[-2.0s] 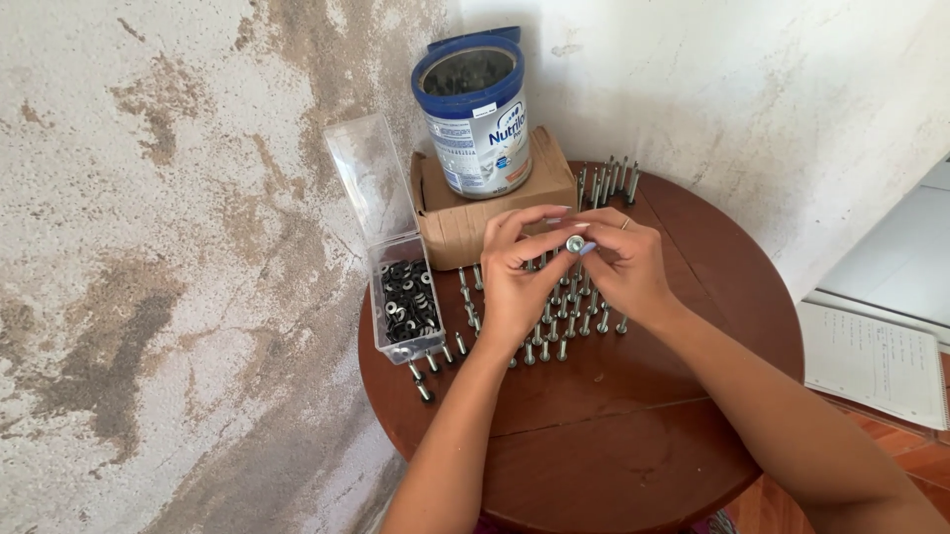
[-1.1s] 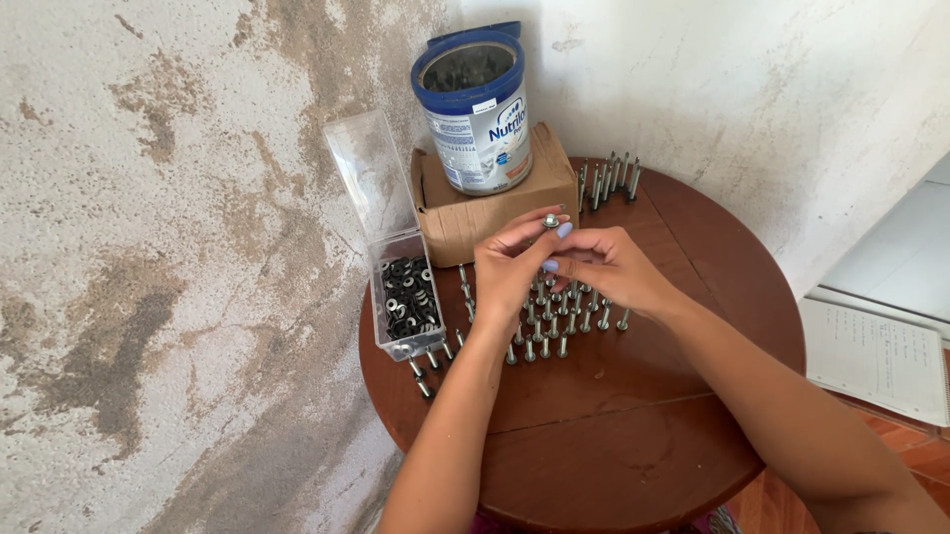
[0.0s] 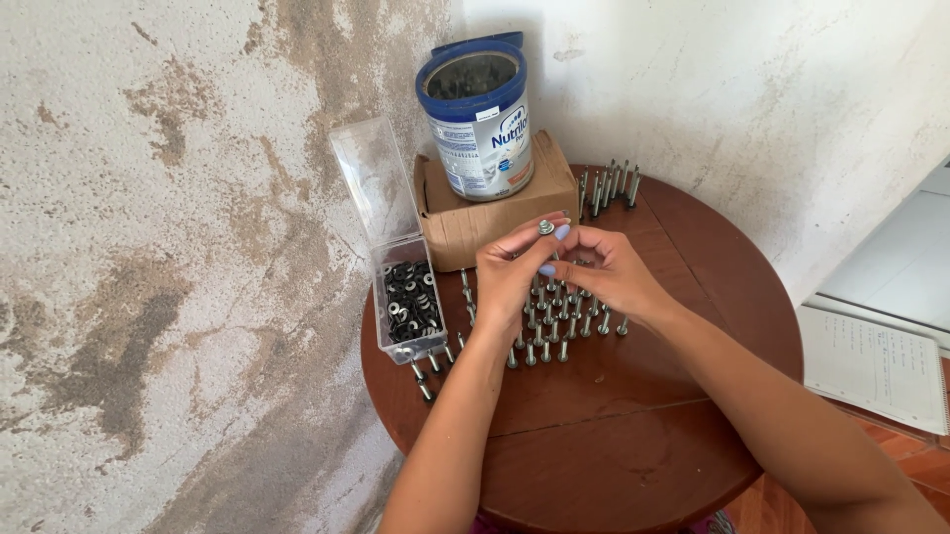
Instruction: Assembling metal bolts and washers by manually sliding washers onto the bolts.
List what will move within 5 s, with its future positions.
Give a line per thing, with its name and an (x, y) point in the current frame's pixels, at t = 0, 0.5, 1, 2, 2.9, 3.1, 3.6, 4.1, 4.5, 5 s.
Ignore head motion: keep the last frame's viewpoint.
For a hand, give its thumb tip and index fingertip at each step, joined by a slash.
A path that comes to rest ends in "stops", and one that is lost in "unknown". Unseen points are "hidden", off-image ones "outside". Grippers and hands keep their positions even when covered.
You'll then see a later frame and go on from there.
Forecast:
silver bolt with washer: (551, 240) (549, 241) (549, 242) (494, 71) hidden hidden hidden hidden hidden hidden
silver bolt with washer: hidden hidden hidden hidden hidden (637, 173) (605, 166) (551, 209) (541, 220) (552, 227)
left hand: (568, 232)/(565, 221) (568, 234)/(564, 222) (566, 231)/(562, 218) (562, 229)/(563, 217) (574, 233)/(569, 220) (575, 233)/(569, 221) (576, 233)/(576, 226) (552, 217)/(563, 213) (539, 217)/(536, 202) (564, 230)/(554, 214)
right hand: (545, 269)/(551, 262) (545, 273)/(540, 263) (545, 273)/(551, 261) (501, 64)/(494, 51) (636, 167)/(652, 161) (634, 178)/(648, 174) (605, 155)/(616, 155) (573, 210)/(576, 208) (559, 237)/(558, 228) (549, 246)/(549, 238)

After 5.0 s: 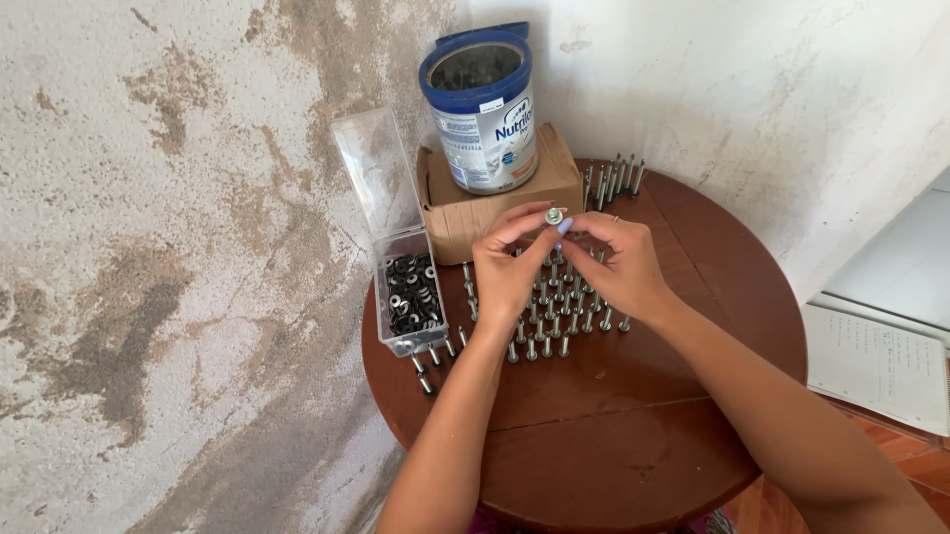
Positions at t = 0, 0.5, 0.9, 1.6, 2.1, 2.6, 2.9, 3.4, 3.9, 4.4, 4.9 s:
silver bolt with washer: (558, 223) (559, 225) (584, 240) (560, 224) (551, 230) (547, 228) (550, 229) (551, 228) (583, 248) (554, 223) (579, 143)
left hand: (570, 225)/(560, 209) (571, 229)/(563, 212) (594, 247)/(590, 224) (571, 227)/(565, 209) (561, 220)/(551, 207) (555, 217)/(545, 203) (559, 216)/(549, 203) (563, 219)/(552, 201) (599, 265)/(593, 241) (559, 221)/(552, 204) (557, 219)/(545, 197)
right hand: (555, 242)/(555, 233) (551, 243)/(558, 236) (577, 228)/(567, 221) (560, 240)/(555, 231) (551, 250)/(543, 244) (554, 245)/(540, 247) (551, 249)/(546, 249) (546, 250)/(541, 248) (568, 234)/(561, 220) (562, 235)/(565, 223) (602, 149)/(606, 134)

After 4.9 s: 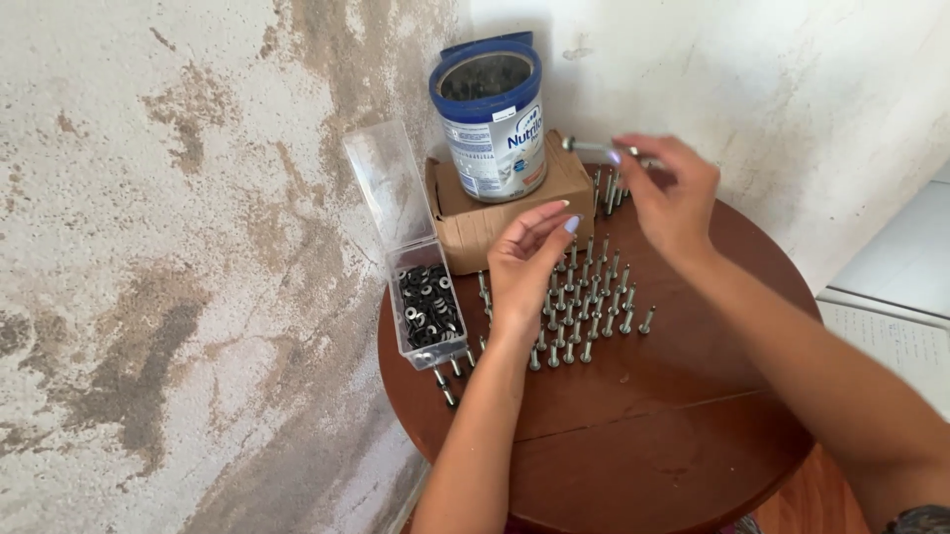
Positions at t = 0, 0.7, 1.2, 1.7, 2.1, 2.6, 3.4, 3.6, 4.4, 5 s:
silver bolt with washer: (649, 180) (649, 180) (649, 180) (646, 184) (659, 202) (583, 164) (574, 225) (577, 224) (614, 245) (613, 244)
left hand: (576, 224)/(563, 203) (574, 226)/(570, 214) (578, 228)/(576, 216) (586, 229)/(580, 213) (589, 229)/(580, 214) (584, 222)/(579, 208) (581, 224)/(572, 209) (585, 226)/(578, 212) (617, 253)/(618, 232) (619, 252)/(619, 232)
right hand: (617, 152)/(621, 137) (517, 62)/(501, 57) (626, 144)/(631, 123) (656, 176)/(649, 168) (672, 203)/(664, 198) (605, 164)/(591, 152) (571, 254)/(560, 245) (562, 258)/(566, 252) (591, 232)/(581, 220) (585, 232)/(587, 227)

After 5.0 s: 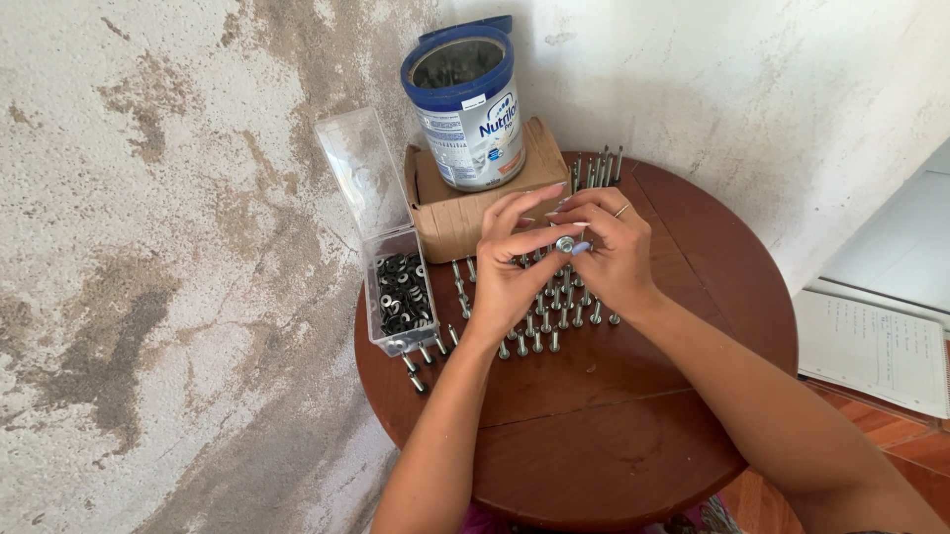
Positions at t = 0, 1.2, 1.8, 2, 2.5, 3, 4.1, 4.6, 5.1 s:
silver bolt with washer: (563, 240) (522, 225) (490, 225) (473, 226) (380, 81) hidden hidden hidden hidden
left hand: (583, 246)/(582, 225) (551, 221)/(547, 203) (521, 204)/(522, 192) (521, 200)/(522, 190) (529, 210)/(528, 194) (529, 210)/(530, 197) (542, 214)/(535, 197) stops
right hand: (555, 224)/(556, 219) (530, 241)/(539, 240) (529, 239)/(524, 232) (540, 235)/(535, 222) (511, 66)/(508, 58) (492, 54)/(489, 37) (634, 153)/(631, 144) (645, 169)/(636, 156) (634, 190)/(612, 166)

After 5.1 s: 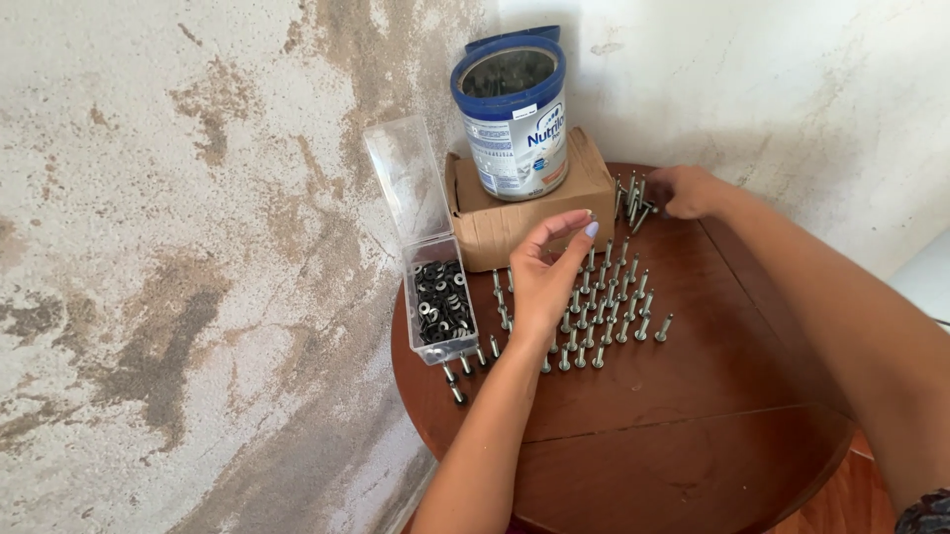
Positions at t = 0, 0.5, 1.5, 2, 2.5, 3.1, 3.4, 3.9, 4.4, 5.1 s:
silver bolt with washer: hidden hidden hidden hidden (628, 151) (599, 225) (590, 220) (590, 237) (600, 236) (616, 250)
left hand: (597, 226)/(588, 211) (597, 229)/(587, 212) (593, 228)/(584, 212) (594, 227)/(584, 210) (594, 227)/(586, 209) (603, 236)/(598, 226) (600, 225)/(593, 217) (618, 233)/(606, 219) (624, 241)/(615, 218) (636, 258)/(636, 233)
right hand: (673, 203)/(651, 178) (663, 178)/(644, 165) (596, 199)/(599, 186) (595, 201)/(601, 189) (643, 140)/(640, 145) (598, 216)/(602, 233) (613, 218)/(601, 222) (591, 264)/(581, 255) (598, 244)/(597, 233) (611, 229)/(606, 224)

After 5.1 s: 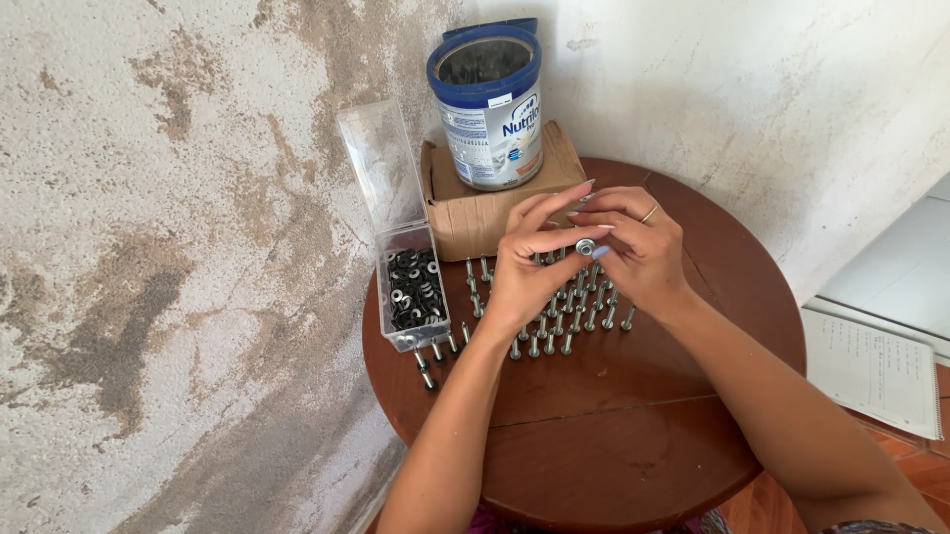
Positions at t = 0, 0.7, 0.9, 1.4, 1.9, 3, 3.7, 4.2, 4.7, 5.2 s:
silver bolt with washer: (585, 245) (525, 186) (505, 71) hidden hidden hidden hidden hidden hidden hidden
silver bolt with washer: (625, 202) (625, 202) (625, 202) (625, 202) (625, 202) (564, 212) (568, 229) (571, 231) (593, 259) (566, 227)
left hand: (604, 253)/(604, 229) (530, 199)/(520, 185) (567, 218)/(561, 200) (572, 220)/(571, 206) (584, 222)/(577, 206) (563, 219)/(564, 212) (584, 228)/(581, 215) (590, 232)/(586, 217) (611, 267)/(618, 246) (591, 227)/(589, 209)
right hand: (581, 224)/(576, 219) (558, 192)/(547, 179) (542, 72)/(530, 67) (516, 45)/(519, 36) (643, 200)/(639, 184) (576, 215)/(581, 184) (560, 261)/(551, 261) (558, 264)/(554, 258) (585, 239)/(589, 233) (568, 240)/(576, 227)

